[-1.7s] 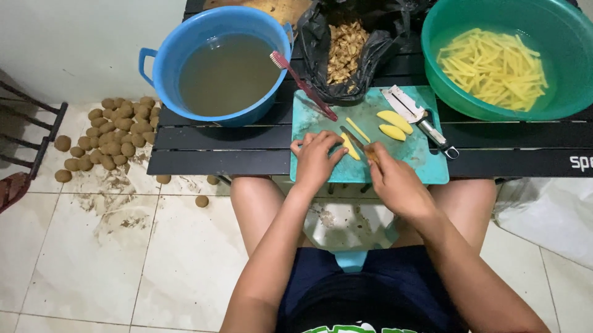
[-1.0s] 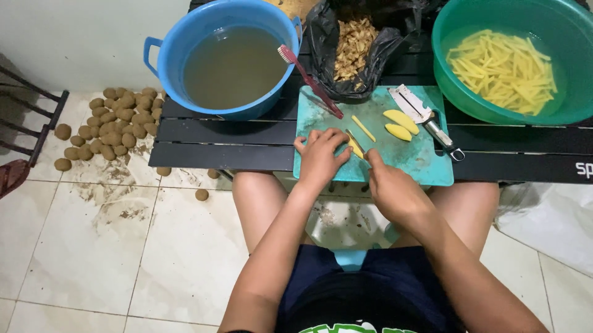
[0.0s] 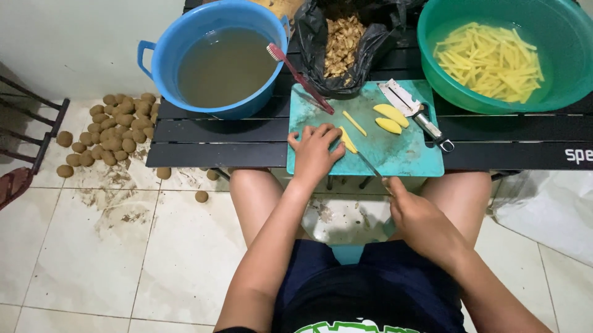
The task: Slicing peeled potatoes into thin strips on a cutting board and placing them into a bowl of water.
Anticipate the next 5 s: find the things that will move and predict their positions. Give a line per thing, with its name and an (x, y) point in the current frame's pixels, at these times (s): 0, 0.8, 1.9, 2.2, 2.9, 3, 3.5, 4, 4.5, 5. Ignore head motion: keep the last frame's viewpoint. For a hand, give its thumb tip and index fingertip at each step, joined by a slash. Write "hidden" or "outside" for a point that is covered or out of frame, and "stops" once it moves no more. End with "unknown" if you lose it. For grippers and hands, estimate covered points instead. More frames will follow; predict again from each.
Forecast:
orange-handled knife: (381, 178) (362, 156) (378, 175) (381, 177) (368, 152) (371, 152) (387, 156) (378, 166) (376, 160) (378, 160)
bunch of thin potato strips: (347, 141) (349, 146) (347, 141) (348, 143) (348, 139) (350, 136) (353, 133) (355, 131) (359, 127) (360, 126)
left hand: (342, 143)/(339, 136) (341, 146)/(339, 141) (343, 144)/(340, 141) (344, 149)/(343, 144) (343, 145)/(343, 142) (344, 146)/(343, 142) (346, 149)/(347, 133) (347, 148)/(350, 133) (341, 143)/(342, 130) (341, 140)/(340, 131)
right hand: (390, 204)/(387, 177) (367, 168)/(361, 157) (386, 199)/(382, 182) (392, 195)/(387, 183) (376, 166)/(373, 155) (378, 166)/(375, 154) (395, 170)/(392, 155) (387, 176)/(386, 164) (381, 168)/(380, 160) (385, 168)/(383, 160)

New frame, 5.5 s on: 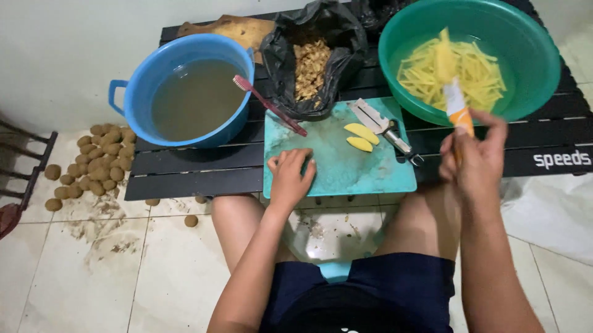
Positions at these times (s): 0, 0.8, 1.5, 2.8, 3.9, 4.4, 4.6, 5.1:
orange-handled knife: (457, 109) (564, 129) (539, 142) (537, 142) (530, 140) (435, 160) (371, 175) (351, 182)
peeled potato wedge: (359, 143) (359, 143) (359, 143) (359, 143) (328, 149) (324, 155) (318, 154) (322, 157)
left hand: (313, 161)/(312, 155) (435, 88)/(435, 74) (458, 95)/(454, 77) (470, 72)/(480, 58) (322, 141)/(333, 140) (322, 155)/(319, 147) (318, 157)/(310, 141) (321, 166)/(317, 151)
right hand: (460, 126)/(472, 114) (540, 144)/(565, 136) (510, 158)/(536, 150) (515, 160)/(538, 147) (509, 161)/(530, 145) (430, 183)/(443, 170) (380, 193)/(384, 181) (359, 198)/(358, 186)

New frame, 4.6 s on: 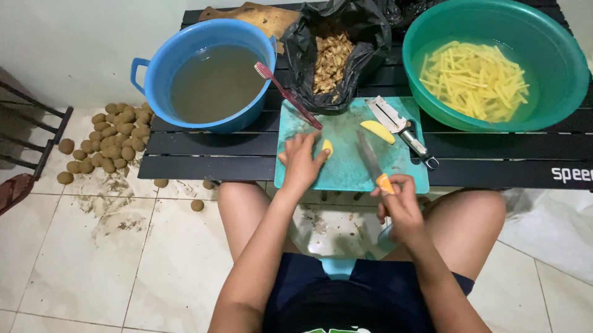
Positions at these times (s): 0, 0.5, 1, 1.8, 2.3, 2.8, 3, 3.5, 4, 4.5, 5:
orange-handled knife: (379, 174) (359, 179) (355, 186) (353, 185) (351, 184) (351, 185) (351, 184) (352, 184) (352, 184) (357, 187) (357, 181)
left hand: (328, 153)/(320, 135) (330, 161)/(327, 146) stops
right hand: (387, 193)/(392, 181) (365, 195)/(365, 184) (361, 202)/(359, 187) (355, 201)/(354, 194) (353, 200)/(352, 194) (352, 200)/(349, 194) (352, 199)/(349, 193) (354, 200)/(351, 193) (350, 199)/(350, 192) (357, 201)/(355, 196) (360, 193)/(356, 185)

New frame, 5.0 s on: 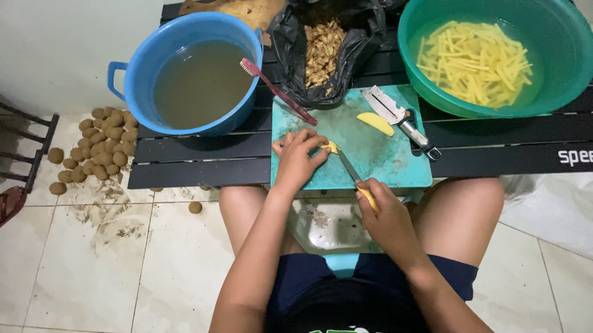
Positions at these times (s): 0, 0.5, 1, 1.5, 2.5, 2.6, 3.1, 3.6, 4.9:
orange-handled knife: (357, 180) (364, 180) (367, 173) (360, 177) (364, 171) (365, 170) (384, 159) (385, 178) (349, 116)
left hand: (328, 150)/(327, 147) (329, 150)/(327, 147) (328, 150)/(327, 146) (328, 149)/(327, 146) (327, 151)/(326, 146) (326, 150)/(327, 145) (327, 151)/(326, 146) (342, 154)/(340, 147) (325, 152)/(325, 149)
right hand: (361, 193)/(356, 185) (365, 199)/(364, 187) (366, 190)/(367, 175) (360, 194)/(359, 182) (369, 192)/(365, 181) (368, 192)/(366, 180) (384, 178)/(383, 161) (398, 183)/(398, 176) (355, 138)/(347, 118)

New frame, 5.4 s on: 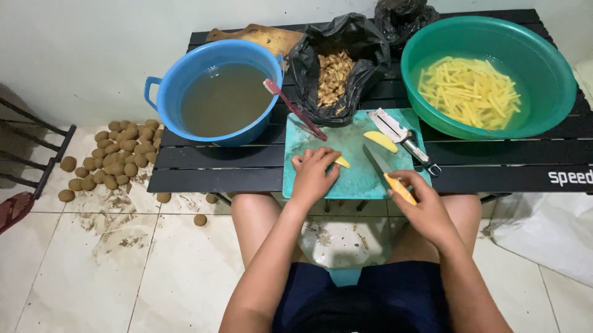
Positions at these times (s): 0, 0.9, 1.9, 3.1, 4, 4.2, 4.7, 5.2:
orange-handled knife: (386, 173) (376, 196) (361, 189) (355, 169) (367, 187) (376, 197) (385, 191) (379, 186)
left hand: (338, 168)/(340, 159) (335, 159)/(337, 158) (344, 185)/(339, 171) (342, 176)/(336, 166) stops
right hand: (390, 193)/(388, 173) (386, 211)/(385, 199) (366, 204)/(364, 192) (360, 181)/(356, 172) (381, 205)/(371, 190) (393, 218)/(384, 199) (394, 206)/(390, 193) (385, 200)/(382, 189)

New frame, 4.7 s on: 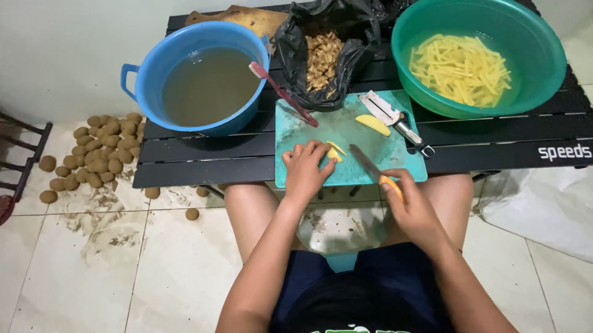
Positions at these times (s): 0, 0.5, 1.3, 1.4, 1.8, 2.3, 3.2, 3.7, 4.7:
orange-handled knife: (378, 175) (371, 170) (364, 152) (365, 153) (362, 152) (369, 159) (372, 166) (350, 164) (345, 164)
right hand: (387, 189)/(383, 176) (378, 183)/(375, 172) (371, 161)/(363, 152) (372, 160)/(364, 151) (366, 161)/(359, 154) (375, 168)/(365, 156) (379, 180)/(371, 165) (358, 176)/(355, 163) (358, 180)/(354, 170)

